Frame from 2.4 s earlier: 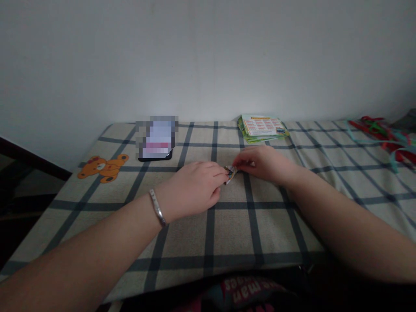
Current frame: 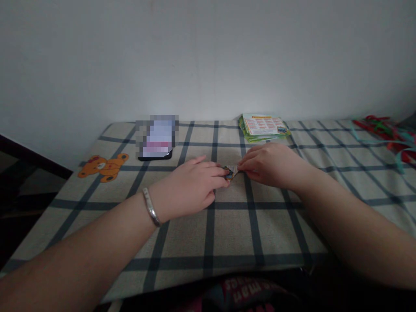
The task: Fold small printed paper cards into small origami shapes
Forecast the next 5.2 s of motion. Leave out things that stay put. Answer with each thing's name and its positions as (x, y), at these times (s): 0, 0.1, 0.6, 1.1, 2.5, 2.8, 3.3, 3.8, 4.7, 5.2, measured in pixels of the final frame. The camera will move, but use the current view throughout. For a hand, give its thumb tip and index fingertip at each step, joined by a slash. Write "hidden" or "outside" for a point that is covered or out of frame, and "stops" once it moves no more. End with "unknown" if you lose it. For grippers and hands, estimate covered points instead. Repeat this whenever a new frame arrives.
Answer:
small folded printed paper origami: (231, 172) (231, 172) (233, 171) (232, 171) (222, 170) (224, 170) (225, 169) (225, 168) (226, 166) (227, 164)
left hand: (215, 190)/(230, 188) (215, 190)/(230, 188) (214, 188)/(231, 186) (214, 187)/(231, 186) (220, 172)/(222, 170) (218, 167)/(220, 166) (215, 164)/(222, 156) (218, 164)/(218, 156) (220, 163)/(222, 157) (220, 166)/(227, 154)

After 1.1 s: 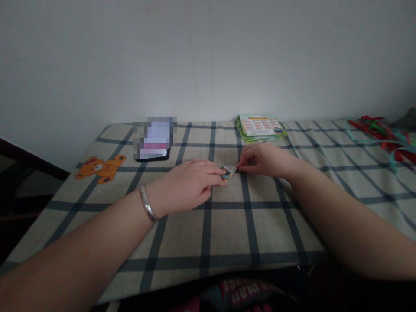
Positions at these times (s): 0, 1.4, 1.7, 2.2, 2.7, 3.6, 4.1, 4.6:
small folded printed paper origami: (229, 172) (219, 171) (220, 170) (221, 169) (221, 169) (222, 167) (223, 164) (221, 163)
left hand: (211, 187)/(227, 186) (217, 172)/(219, 171) (214, 167)/(217, 166) (212, 165)/(218, 157) (214, 165)/(214, 157) (216, 163)/(218, 158) (216, 167)/(223, 154) (217, 171)/(224, 157)
right hand: (244, 169)/(242, 170) (229, 174)/(227, 172) (227, 174)/(224, 175) (226, 173)/(221, 176) (223, 170)/(221, 176) (224, 173)/(223, 167) (222, 169)/(226, 163) (222, 168)/(225, 164)

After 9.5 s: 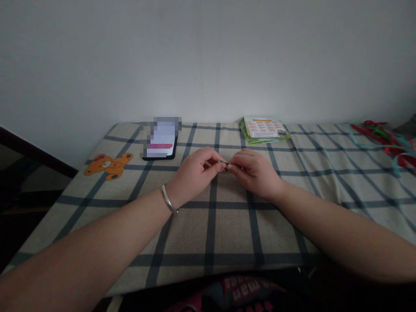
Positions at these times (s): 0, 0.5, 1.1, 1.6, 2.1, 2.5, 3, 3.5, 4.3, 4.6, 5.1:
small folded printed paper origami: (226, 164) (226, 162) (227, 165) (228, 166) (228, 162) (225, 169) (226, 170) (227, 174) (226, 175) (229, 176) (231, 176)
left hand: (224, 164)/(222, 167) (223, 168)/(218, 175) (223, 169)/(213, 177) (223, 166)/(218, 172) (219, 163)/(220, 164) (219, 169)/(220, 170) (219, 171)/(222, 171) (219, 173)/(223, 176) (217, 174)/(219, 176) (217, 176)/(221, 179) (215, 177)/(219, 178)
right hand: (228, 167)/(232, 173) (227, 168)/(235, 173) (232, 172)/(235, 174) (228, 172)/(231, 171) (229, 167)/(231, 165) (229, 171)/(227, 169) (228, 172)/(229, 172) (228, 176)/(229, 177) (233, 174)/(233, 173) (240, 171)/(239, 170) (244, 173)/(230, 172)

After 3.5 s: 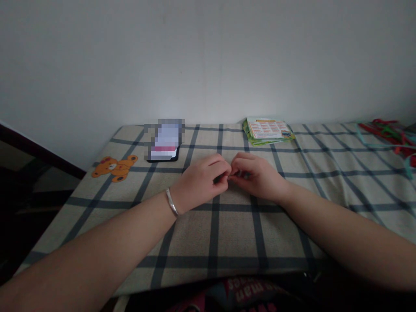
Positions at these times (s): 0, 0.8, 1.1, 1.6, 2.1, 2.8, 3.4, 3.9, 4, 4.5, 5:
small folded printed paper origami: (230, 176) (229, 177) (232, 178) (234, 178) (236, 183) (231, 175) (233, 169) (234, 171) (234, 171) (233, 172) (229, 169)
left hand: (222, 176)/(226, 178) (220, 176)/(222, 178) (220, 178)/(224, 181) (218, 180)/(222, 180) (232, 191)/(232, 186) (226, 176)/(229, 171) (221, 171)/(223, 171) (223, 172)/(225, 173) (222, 171)/(225, 172) (224, 172)/(226, 174) (218, 168)/(221, 168)
right hand: (231, 178)/(232, 180) (236, 176)/(236, 175) (243, 173)/(242, 172) (247, 175)/(233, 174) (243, 175)/(238, 176) (238, 169)/(242, 170) (245, 164)/(240, 164) (232, 176)/(229, 169) (232, 175)/(228, 171) (234, 173)/(232, 174) (233, 170)/(237, 171)

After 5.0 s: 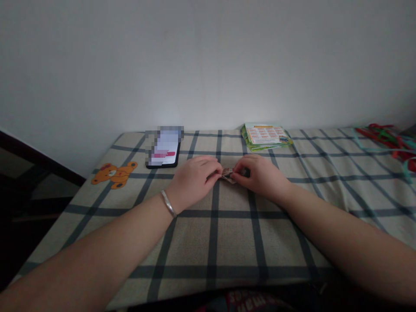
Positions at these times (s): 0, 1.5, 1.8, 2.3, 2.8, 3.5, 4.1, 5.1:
left hand: (217, 174)/(220, 174) (222, 177)/(214, 177) (222, 175)/(214, 173) (223, 174)/(218, 165) (224, 176)/(222, 173) (223, 177)/(221, 178) (221, 176)/(219, 180) (209, 169)/(213, 167)
right hand: (232, 175)/(236, 177) (228, 179)/(227, 173) (230, 176)/(234, 177) (228, 175)/(229, 167) (230, 175)/(229, 175) (230, 176)/(233, 177) (231, 179)/(235, 181) (234, 172)/(242, 174)

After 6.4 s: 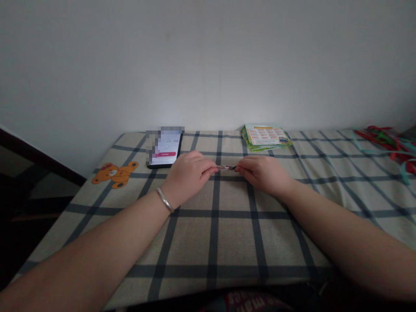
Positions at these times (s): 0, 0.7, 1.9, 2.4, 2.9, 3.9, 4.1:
small folded printed paper origami: (227, 167) (227, 161) (208, 130) (202, 130) stops
left hand: (216, 169)/(214, 170) (214, 167)/(214, 171) (214, 177)/(211, 177) (211, 173)/(207, 175) stops
right hand: (238, 169)/(239, 172) (242, 160)/(238, 158) (218, 133)/(219, 135) (216, 134)/(213, 125) (255, 144)/(253, 139) (259, 141)/(257, 143) (261, 141)/(260, 142)

